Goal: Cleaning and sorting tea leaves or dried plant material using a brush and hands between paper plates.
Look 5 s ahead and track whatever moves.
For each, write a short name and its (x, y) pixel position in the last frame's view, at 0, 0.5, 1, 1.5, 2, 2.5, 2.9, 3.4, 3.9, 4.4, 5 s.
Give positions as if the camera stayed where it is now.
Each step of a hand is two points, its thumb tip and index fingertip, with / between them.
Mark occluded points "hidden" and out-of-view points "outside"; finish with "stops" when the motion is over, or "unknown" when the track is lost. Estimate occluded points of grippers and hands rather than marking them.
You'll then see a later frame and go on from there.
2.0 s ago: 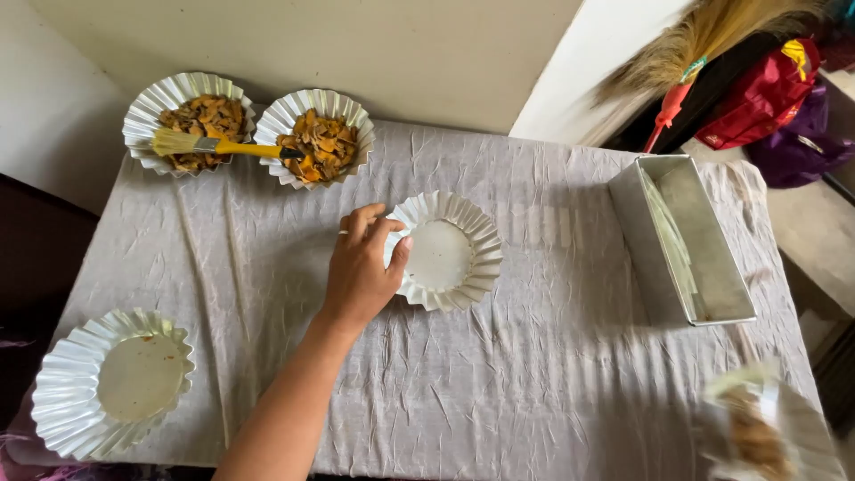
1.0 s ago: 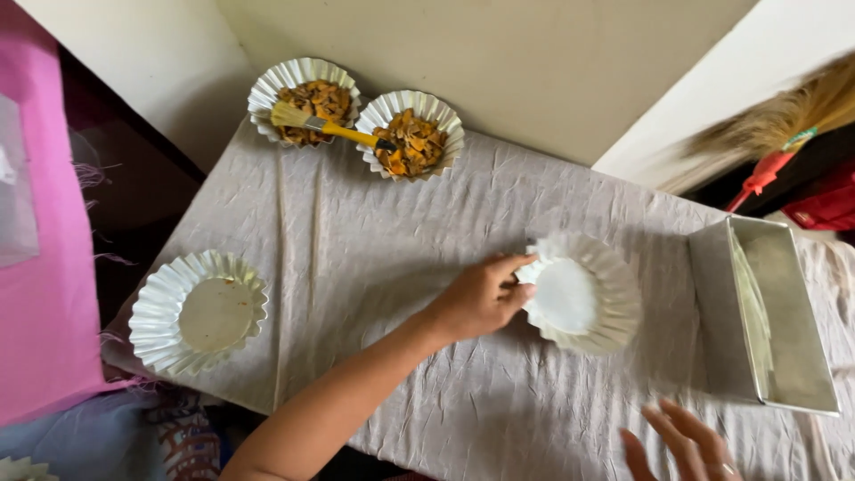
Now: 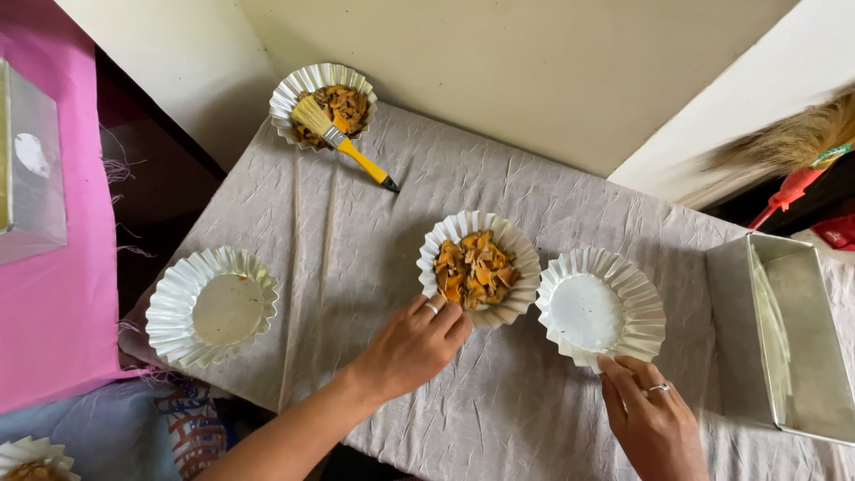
fluted metal tin of dried orange slices: (478, 269) (469, 266) (495, 281) stops
yellow-handled paintbrush: (345, 144) (345, 144) (342, 143) (357, 109) (378, 191) (405, 207) (411, 222) (436, 277) (448, 259) (440, 252) (453, 265)
curled dried orange slice: hidden hidden hidden hidden hidden hidden hidden (513, 261) (552, 263) (614, 321) (614, 321)
left hand: (459, 326)/(463, 315) (439, 323)/(447, 316) (362, 172)/(366, 159) (354, 115)/(361, 113) (409, 190)/(385, 184) (435, 210)/(430, 200) (442, 222)/(435, 204) (472, 276)/(470, 260) (471, 261)/(468, 255) (467, 250)/(464, 243) (473, 268)/(474, 262)
right hand: (605, 381)/(601, 360) (615, 406)/(626, 367) (637, 360)/(640, 322) (562, 378)/(568, 345) (491, 335)/(493, 305) (513, 331)/(515, 307) (497, 266)/(499, 261) (507, 270)/(512, 254) (568, 278)/(567, 263) (498, 301)/(497, 288) (531, 266)/(527, 270)

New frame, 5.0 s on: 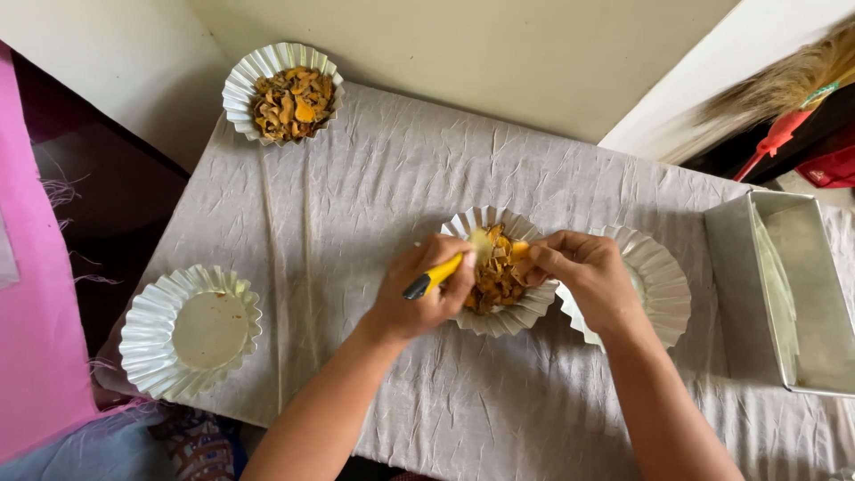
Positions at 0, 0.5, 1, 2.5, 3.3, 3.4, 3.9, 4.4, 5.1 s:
yellow-handled paintbrush: (449, 266) (424, 254) (427, 255) (438, 256) (439, 266) (427, 257) (414, 248) (423, 257) (452, 282)
dried orange slice: (521, 249) hidden hidden hidden hidden (610, 325) stops
left hand: (470, 261)/(470, 254) (455, 244)/(451, 236) (458, 243)/(452, 236) (463, 249)/(460, 242) (473, 266)/(474, 256) (463, 258)/(463, 248) (448, 238)/(446, 228) (460, 251)/(456, 238) (480, 273)/(479, 263)
right hand: (531, 251)/(528, 255) (552, 288)/(553, 280) (497, 291)/(497, 284) (510, 280)/(523, 278) (532, 257)/(525, 267) (558, 263)/(548, 265) (504, 282)/(499, 273) (514, 278)/(508, 268) (530, 261)/(526, 231)

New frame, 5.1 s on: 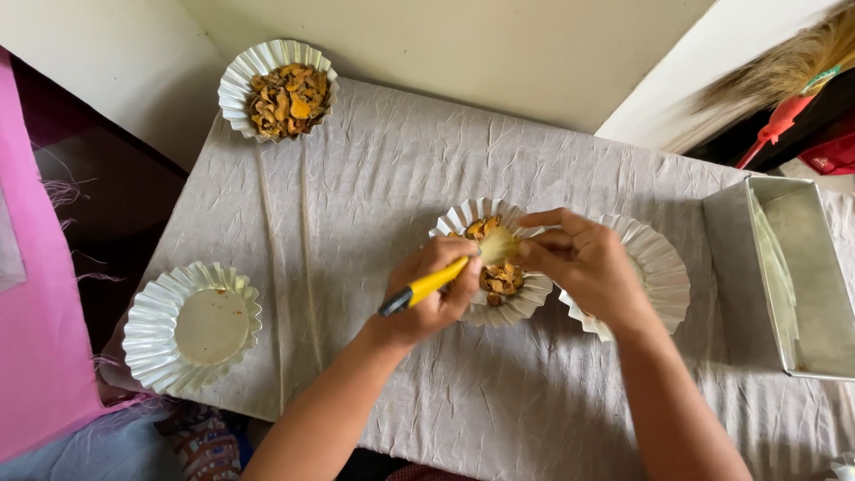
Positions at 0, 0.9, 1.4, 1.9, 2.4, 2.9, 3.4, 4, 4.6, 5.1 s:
yellow-handled paintbrush: (446, 275) (420, 261) (412, 260) (417, 260) (423, 262) (424, 275) (420, 261) (419, 262) (436, 274) (414, 254)
left hand: (474, 265)/(473, 256) (456, 247)/(451, 235) (449, 248)/(446, 235) (453, 246)/(447, 235) (459, 251)/(453, 241) (462, 262)/(462, 251) (457, 249)/(451, 238) (455, 249)/(450, 239) (468, 266)/(466, 257) (449, 249)/(448, 233)
right hand: (524, 252)/(520, 223) (496, 261)/(497, 260) (600, 274)/(602, 283) (496, 285)/(510, 281) (506, 273)/(513, 277) (528, 266)/(527, 266) (499, 290)/(504, 280) (496, 290)/(502, 281) (511, 252)/(517, 236) (598, 282)/(598, 271)

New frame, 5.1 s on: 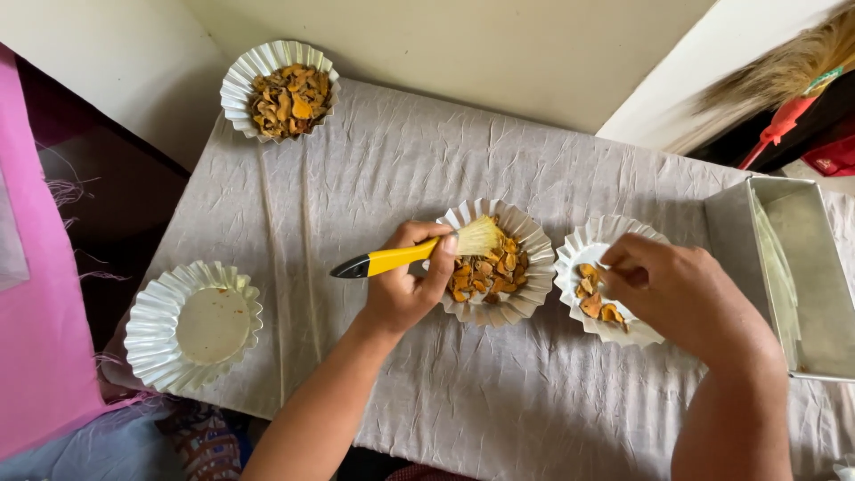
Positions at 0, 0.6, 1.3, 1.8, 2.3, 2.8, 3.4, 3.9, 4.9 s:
yellow-handled paintbrush: (415, 253) (419, 257) (416, 246) (413, 243) (437, 253) (416, 250) (413, 249) (446, 260) (409, 244)
left hand: (450, 247)/(449, 231) (453, 244)/(448, 232) (449, 240)/(450, 232) (447, 236)/(445, 232) (465, 253)/(462, 238) (450, 243)/(445, 227) (448, 239)/(443, 225) (477, 257)/(472, 248) (443, 236)/(439, 224)
right hand: (599, 281)/(599, 271) (508, 270)/(520, 263) (567, 270)/(569, 277) (496, 278)/(514, 268) (525, 240)/(514, 256) (582, 270)/(591, 261) (506, 251)/(516, 253) (521, 244)/(533, 252) (532, 262)/(537, 245)

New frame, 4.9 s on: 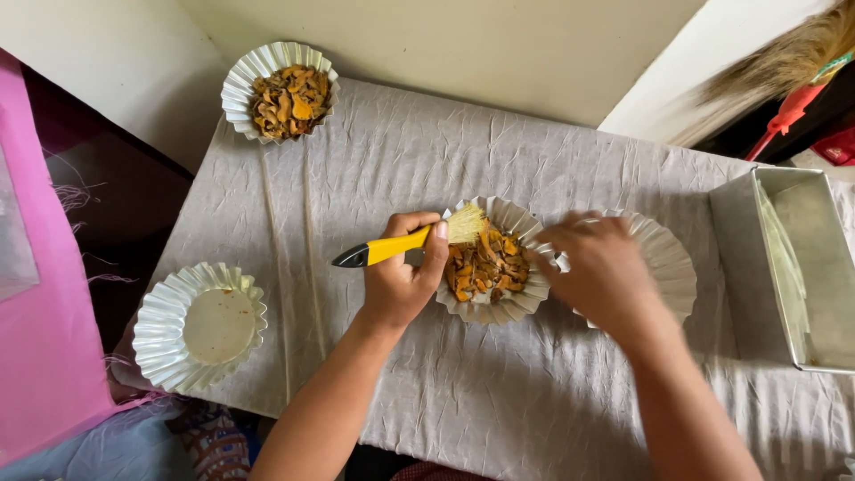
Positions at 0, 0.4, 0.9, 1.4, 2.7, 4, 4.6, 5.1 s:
yellow-handled paintbrush: (409, 240) (416, 244) (416, 246) (411, 234) (424, 245) (424, 249) (440, 284) (434, 268)
left hand: (443, 232)/(439, 220) (450, 233)/(444, 219) (456, 239)/(454, 227) (441, 228)/(440, 216) (455, 234)/(449, 224) (458, 237)/(450, 224) (479, 265)/(476, 253) (467, 259)/(465, 253)
right hand: (534, 256)/(539, 240) (499, 255)/(509, 251) (500, 253)/(506, 252) (628, 294)/(635, 299) (489, 252)/(488, 247) (502, 278)/(510, 260) (521, 238)/(512, 248) (543, 239)/(532, 260)

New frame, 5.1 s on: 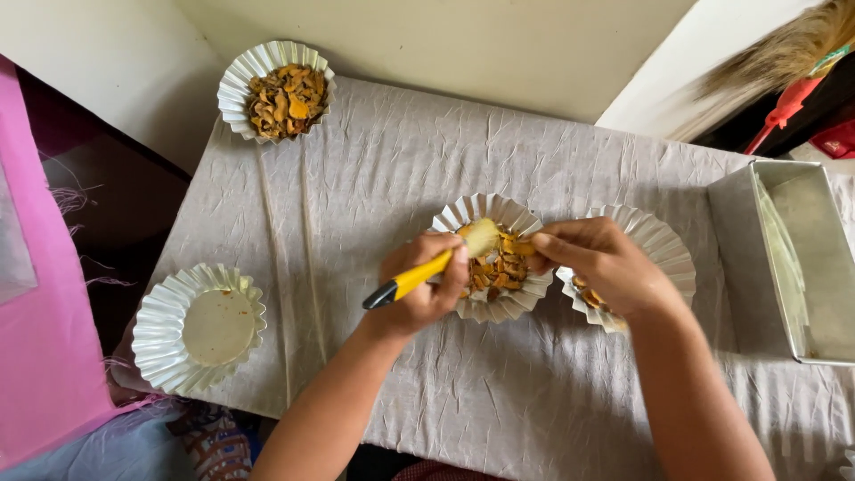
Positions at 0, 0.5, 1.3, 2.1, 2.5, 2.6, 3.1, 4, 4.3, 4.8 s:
yellow-handled paintbrush: (432, 269) (404, 251) (436, 276) (405, 252) (418, 237) (407, 228) (393, 228) (439, 260) (458, 274) (419, 250)
dried orange slice: hidden hidden hidden hidden (514, 252) (535, 260) hidden hidden hidden hidden
left hand: (464, 259)/(462, 253) (438, 234)/(430, 222) (476, 259)/(470, 246) (439, 231)/(435, 223) (454, 235)/(455, 232) (444, 227)/(445, 226) (430, 220)/(428, 213) (467, 246)/(463, 235) (486, 256)/(483, 246) (448, 234)/(440, 221)
right hand: (540, 239)/(530, 260) (552, 265)/(549, 258) (514, 253)/(520, 246) (490, 242)/(490, 235) (523, 267)/(513, 266) (559, 274)/(545, 271) (525, 262)/(523, 257) (511, 229)/(520, 237) (515, 224)/(518, 233) (541, 245)/(548, 234)

